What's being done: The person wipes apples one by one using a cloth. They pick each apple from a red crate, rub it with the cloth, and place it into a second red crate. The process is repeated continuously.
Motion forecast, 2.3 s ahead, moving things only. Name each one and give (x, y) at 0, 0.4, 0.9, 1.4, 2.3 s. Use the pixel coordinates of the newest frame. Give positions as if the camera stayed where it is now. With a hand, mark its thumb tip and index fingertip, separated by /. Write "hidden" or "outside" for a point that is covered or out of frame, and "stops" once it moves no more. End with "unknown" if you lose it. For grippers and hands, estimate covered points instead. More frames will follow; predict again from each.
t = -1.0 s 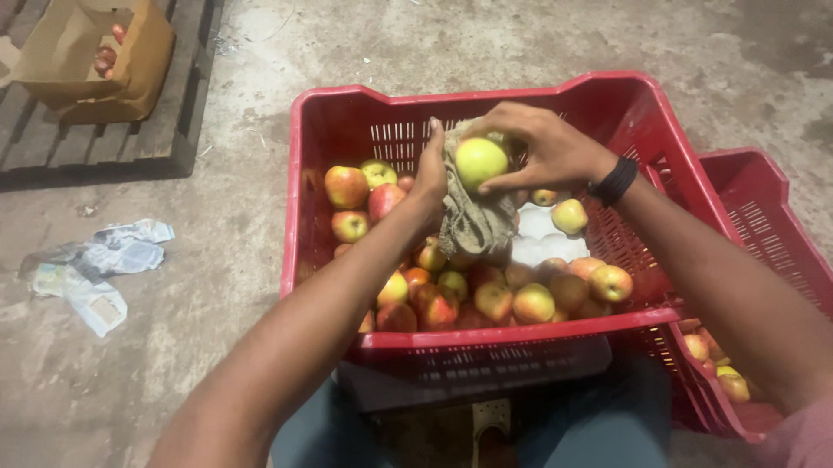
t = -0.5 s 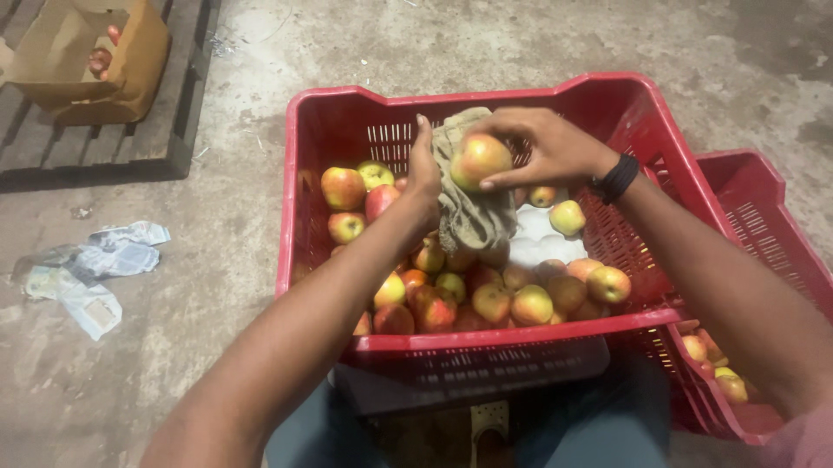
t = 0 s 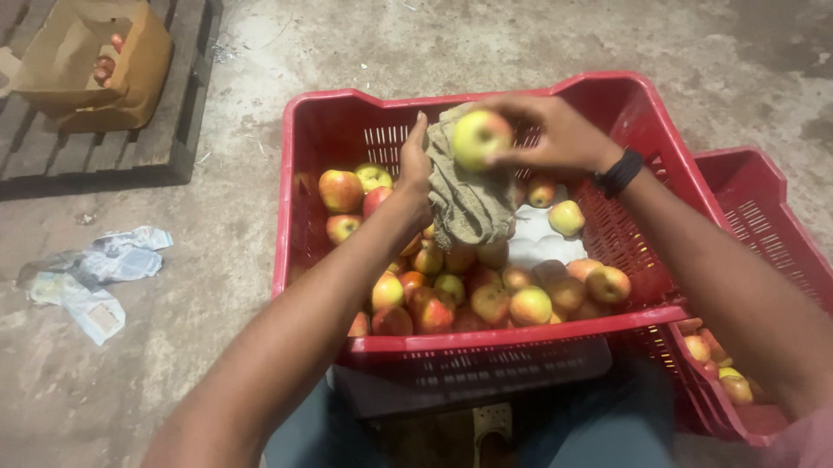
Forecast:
yellow-green apple with red blush: (482, 140) (494, 111) (474, 141) (467, 139) (461, 150)
right hand: (487, 168)/(471, 107) (493, 146)/(496, 78) (476, 174)/(458, 113) (467, 183)/(454, 105) (471, 154)/(476, 117)

